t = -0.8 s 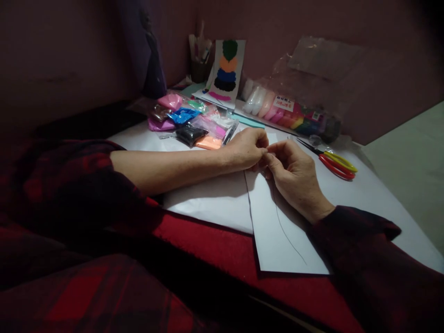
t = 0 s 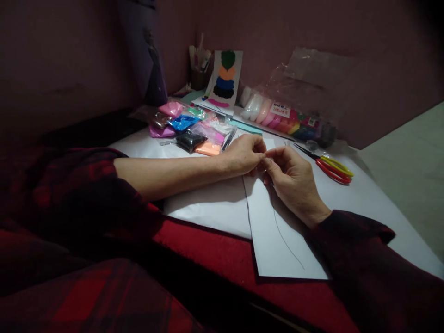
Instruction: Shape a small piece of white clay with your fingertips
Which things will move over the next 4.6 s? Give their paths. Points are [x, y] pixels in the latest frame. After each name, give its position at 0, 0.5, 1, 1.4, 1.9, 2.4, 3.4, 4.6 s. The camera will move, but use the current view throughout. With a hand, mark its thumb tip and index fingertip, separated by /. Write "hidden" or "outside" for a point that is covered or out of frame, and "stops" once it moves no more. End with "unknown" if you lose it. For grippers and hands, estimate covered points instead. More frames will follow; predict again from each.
left hand: [261, 158]/[264, 157] [262, 154]/[265, 154] [263, 154]/[268, 155] [261, 149]/[268, 150] [272, 151]/[266, 155] [265, 146]/[266, 152] [273, 151]/[267, 151] [269, 152]/[266, 152]
right hand: [262, 159]/[265, 160] [263, 156]/[266, 153] [264, 157]/[266, 159] [261, 157]/[272, 152] [263, 161]/[270, 151] stops

